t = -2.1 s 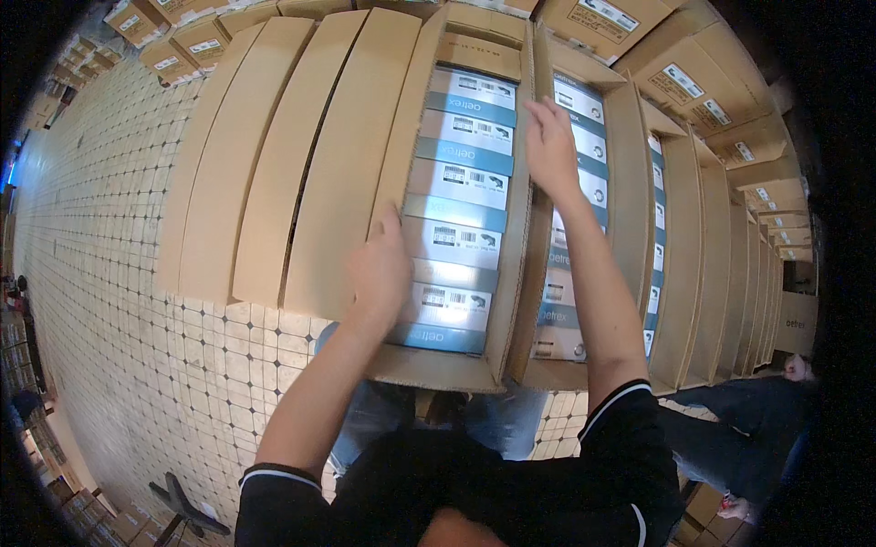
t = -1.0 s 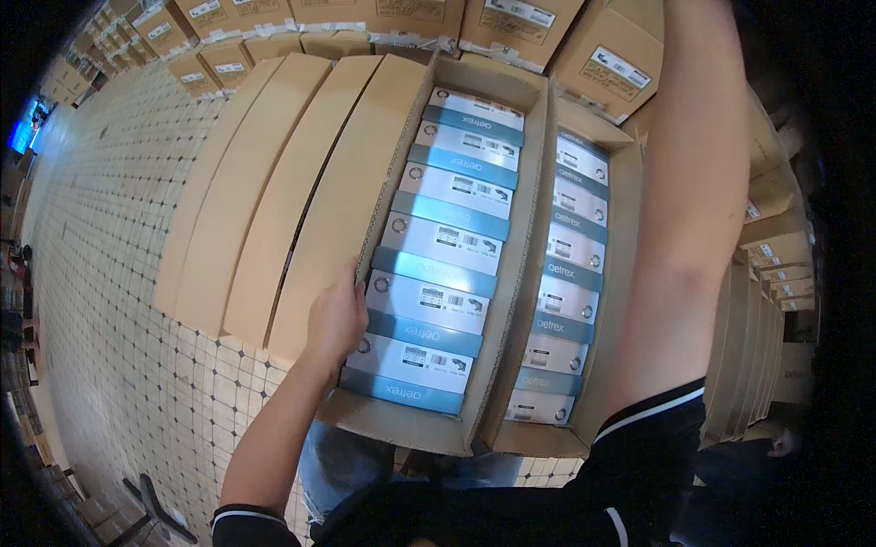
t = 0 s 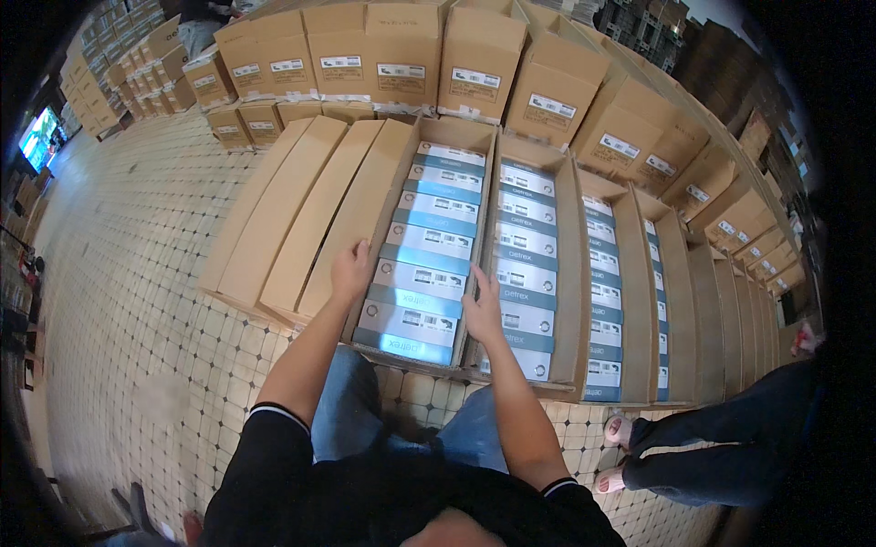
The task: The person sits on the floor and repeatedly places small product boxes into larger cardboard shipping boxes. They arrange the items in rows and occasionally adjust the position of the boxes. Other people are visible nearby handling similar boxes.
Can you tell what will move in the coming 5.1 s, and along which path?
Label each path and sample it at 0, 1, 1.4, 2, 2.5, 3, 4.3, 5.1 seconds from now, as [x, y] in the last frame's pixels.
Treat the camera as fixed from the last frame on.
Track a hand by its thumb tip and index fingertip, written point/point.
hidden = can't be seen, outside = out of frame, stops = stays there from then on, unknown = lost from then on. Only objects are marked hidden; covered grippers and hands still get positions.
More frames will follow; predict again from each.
long cardboard carton of shoe boxes: [427, 249] [424, 250] [423, 253] [424, 251] [421, 253] [421, 255] hidden [420, 266]
left hand: [369, 247]/[365, 242] [362, 297]/[359, 285] [363, 299]/[358, 285] [363, 298]/[358, 287] [365, 291]/[342, 270] [372, 294]/[346, 271] [394, 275]/[373, 243] [390, 305]/[368, 270]
right hand: [467, 295]/[474, 265] [470, 294]/[477, 260] [470, 293]/[478, 260] [471, 293]/[479, 260] [470, 295]/[479, 259] [473, 295]/[480, 260] [425, 285]/[418, 257] [490, 285]/[485, 267]

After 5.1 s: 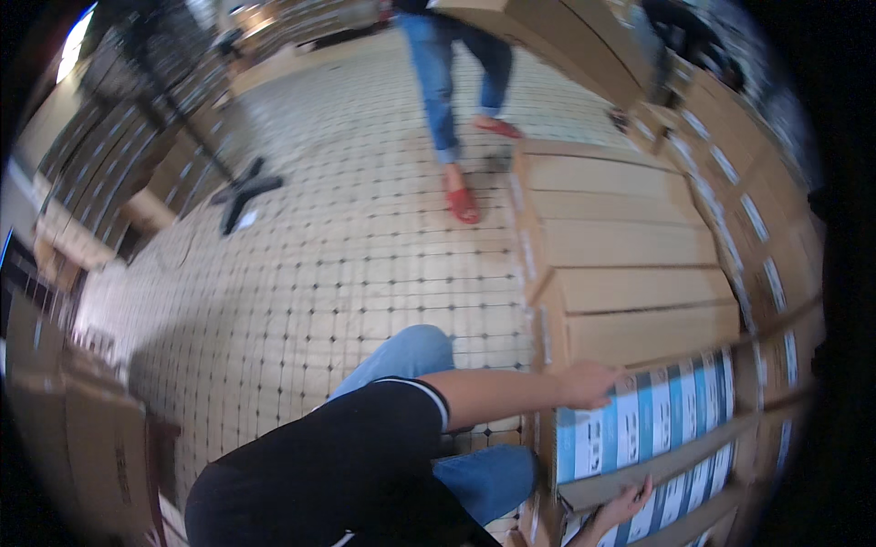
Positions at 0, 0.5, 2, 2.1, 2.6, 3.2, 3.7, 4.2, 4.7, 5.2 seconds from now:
long cardboard carton of shoe boxes: [643, 417] [649, 416] [661, 416] stops
long cardboard carton of shoe boxes: [643, 315] [643, 315] [637, 343] [639, 342] [652, 334] [651, 333] [647, 342] [636, 338] stops
left hand: [602, 404]/[629, 369] [599, 395]/[619, 365] [568, 280]/[575, 275] [581, 274]/[577, 271] [671, 235]/[657, 232] [632, 263]/[631, 251] [616, 297]/[627, 290] [612, 267]/[631, 265] stops
right hand: [633, 486]/[647, 474] [620, 485]/[635, 472] [576, 348]/[604, 331] [598, 368]/[614, 359] [706, 338]/[712, 337] [655, 350]/[668, 341] [589, 311]/[612, 314] [547, 316]/[570, 320] [601, 333]/[619, 337] [614, 361]/[630, 351]

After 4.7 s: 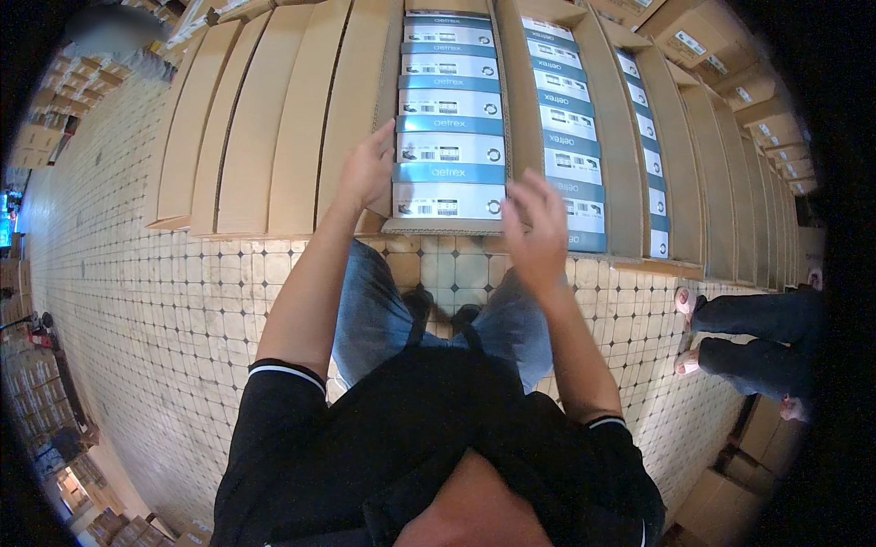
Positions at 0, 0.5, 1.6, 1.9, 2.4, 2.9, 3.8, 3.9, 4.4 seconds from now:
long cardboard carton of shoe boxes: [449, 116] [450, 111] [450, 107] [447, 102] [439, 103] [433, 72] [452, 103] stops
left hand: [388, 151]/[388, 119] [389, 153]/[391, 122] [390, 154]/[392, 120] [389, 161]/[394, 131] [392, 175]/[401, 144] [394, 176]/[404, 155] [384, 160]/[394, 141] [383, 159]/[394, 139] [397, 160]/[404, 137]
right hand: [504, 210]/[512, 187] [514, 182]/[505, 157] [509, 185]/[503, 161] [495, 135]/[497, 109] outside/[452, 6] unknown

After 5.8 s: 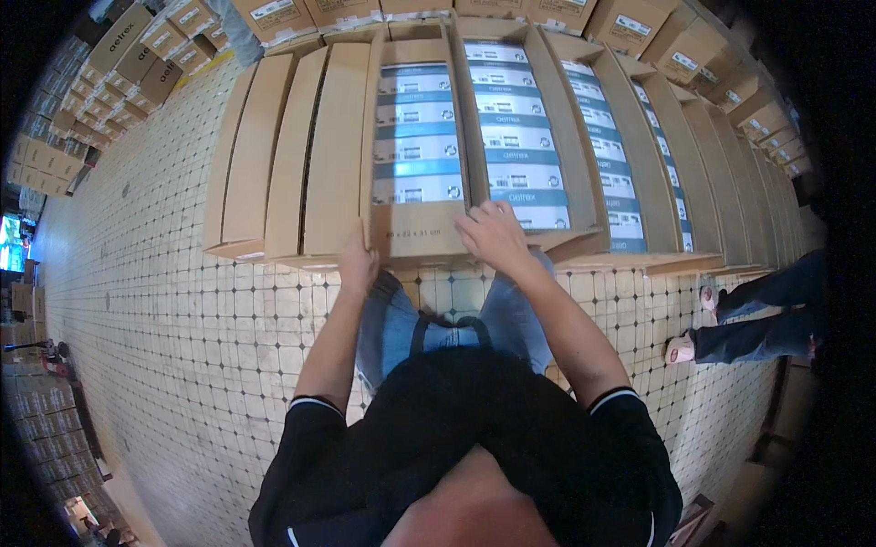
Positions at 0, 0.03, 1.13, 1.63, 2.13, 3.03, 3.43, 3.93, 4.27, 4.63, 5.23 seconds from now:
long cardboard carton of shoe boxes: [415, 144] [414, 146] [418, 132] [417, 134] [417, 153] [419, 161] [417, 157] [409, 150] [411, 151] [413, 154] [407, 130]
left hand: [374, 244]/[365, 219] [371, 244]/[361, 224] [374, 198]/[364, 180] [366, 200]/[361, 187] [383, 235]/[371, 214] [392, 241]/[385, 236] [374, 196]/[372, 177] [364, 204]/[368, 182] [363, 206]/[369, 183] [366, 212]/[369, 188] [364, 204]/[364, 183]
right hand: [468, 230]/[460, 215] [466, 233]/[458, 219] [464, 175]/[458, 161] [474, 195]/[467, 187] [447, 156]/[462, 124] [469, 151]/[478, 120] [472, 151]/[480, 120] [461, 135]/[478, 106] [420, 50]/[424, 57] [432, 32]/[427, 43] outside

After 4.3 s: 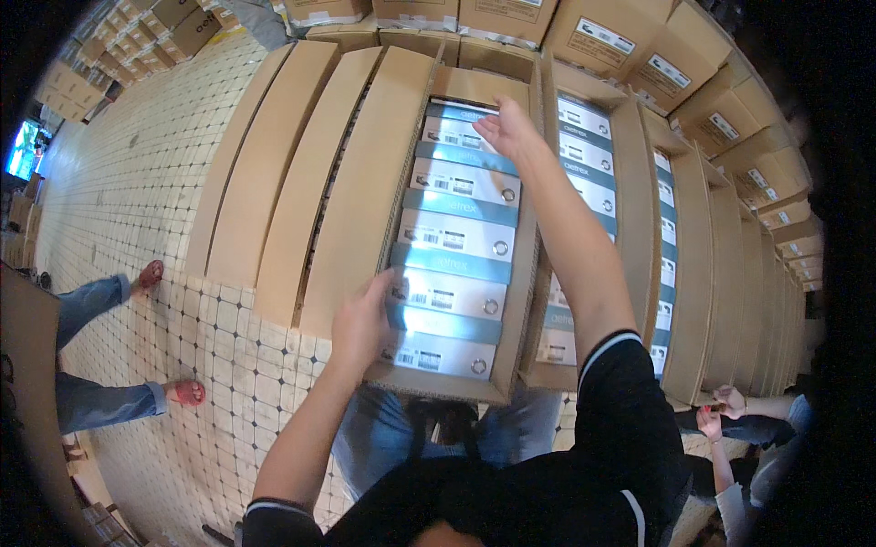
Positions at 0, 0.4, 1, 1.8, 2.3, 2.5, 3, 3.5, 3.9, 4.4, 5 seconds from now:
long cardboard carton of shoe boxes: [452, 232] [452, 232] [459, 220] [460, 230] [455, 254] [454, 268] [456, 251] [456, 230] stops
long cardboard carton of shoe boxes: [339, 185] [339, 185] [339, 185] [339, 185] [339, 185] [339, 185] [339, 185] [340, 195] [340, 201] [331, 201] [316, 189]
left hand: [379, 301]/[392, 273] [380, 310]/[390, 281] [380, 298]/[386, 271] [380, 291]/[387, 267] [384, 287]/[393, 253] [378, 282]/[392, 249] [380, 273]/[392, 243] [335, 312]/[319, 265] [339, 334]/[326, 274] [283, 307]/[273, 285] [217, 158]/[223, 167]
right hand: [497, 96]/[496, 103] [512, 72]/[501, 80] unknown

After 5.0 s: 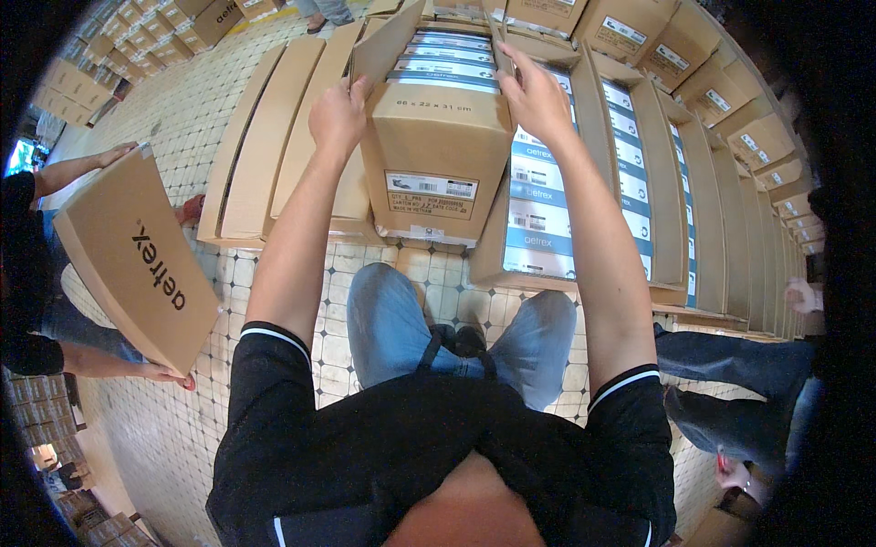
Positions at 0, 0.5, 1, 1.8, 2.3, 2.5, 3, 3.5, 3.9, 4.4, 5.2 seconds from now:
long cardboard carton of shoe boxes: [438, 123] [437, 124] [439, 123] [435, 126] [416, 134] [423, 134] [431, 138] [433, 142] [433, 135] [433, 126] [437, 122]
left hand: [363, 81]/[356, 95] [368, 88]/[358, 98] [413, 161]/[402, 146] [381, 166]/[389, 141] [375, 167]/[386, 142] [377, 165]/[386, 143] [390, 171]/[387, 142] [393, 223]/[379, 165] [378, 217]/[379, 169] [373, 213]/[379, 172] [477, 67]/[483, 66]
right hand: [503, 74]/[502, 43] [496, 87]/[494, 62] [420, 192]/[424, 185] [411, 194]/[436, 174] [413, 285]/[431, 278] [439, 185]/[457, 167] [504, 191]/[510, 160] [500, 190]/[508, 161] [499, 191]/[507, 160] [499, 196]/[507, 163] [496, 206]/[506, 165]

